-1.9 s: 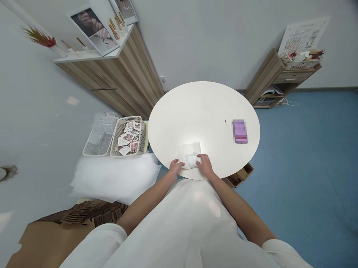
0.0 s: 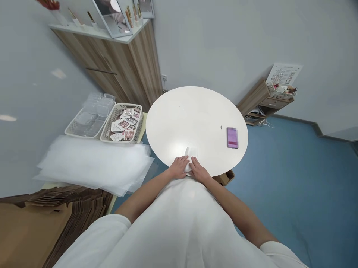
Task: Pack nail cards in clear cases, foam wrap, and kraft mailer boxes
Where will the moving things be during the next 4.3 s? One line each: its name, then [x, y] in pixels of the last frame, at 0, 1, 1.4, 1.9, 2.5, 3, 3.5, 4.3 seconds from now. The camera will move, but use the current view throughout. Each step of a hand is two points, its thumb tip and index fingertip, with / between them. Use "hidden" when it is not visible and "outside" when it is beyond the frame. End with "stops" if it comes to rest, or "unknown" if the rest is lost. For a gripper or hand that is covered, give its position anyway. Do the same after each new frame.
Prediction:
white foam-wrapped nail case: [190, 161] [188, 149] [190, 150] [183, 145] [156, 126] stops
left hand: [187, 174]/[191, 163] [189, 153]/[188, 148] [186, 152]/[185, 147] [179, 149]/[175, 144] [153, 132]/[151, 127] [156, 134]/[149, 125] [161, 157]/[160, 153] [144, 179]/[141, 172]
right hand: [190, 172]/[188, 165] [192, 152]/[189, 148] [194, 149]/[195, 143] [188, 150]/[188, 145] [160, 136]/[162, 126] [159, 141]/[163, 126] [167, 157]/[168, 148] [151, 173]/[148, 169]

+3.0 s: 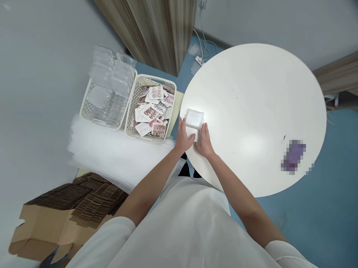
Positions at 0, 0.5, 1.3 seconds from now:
left hand: [193, 134]/[185, 119] [199, 172]/[196, 162] [182, 201]/[176, 187]
right hand: [196, 143]/[204, 124] [206, 171]/[205, 155] [187, 188]/[182, 179]

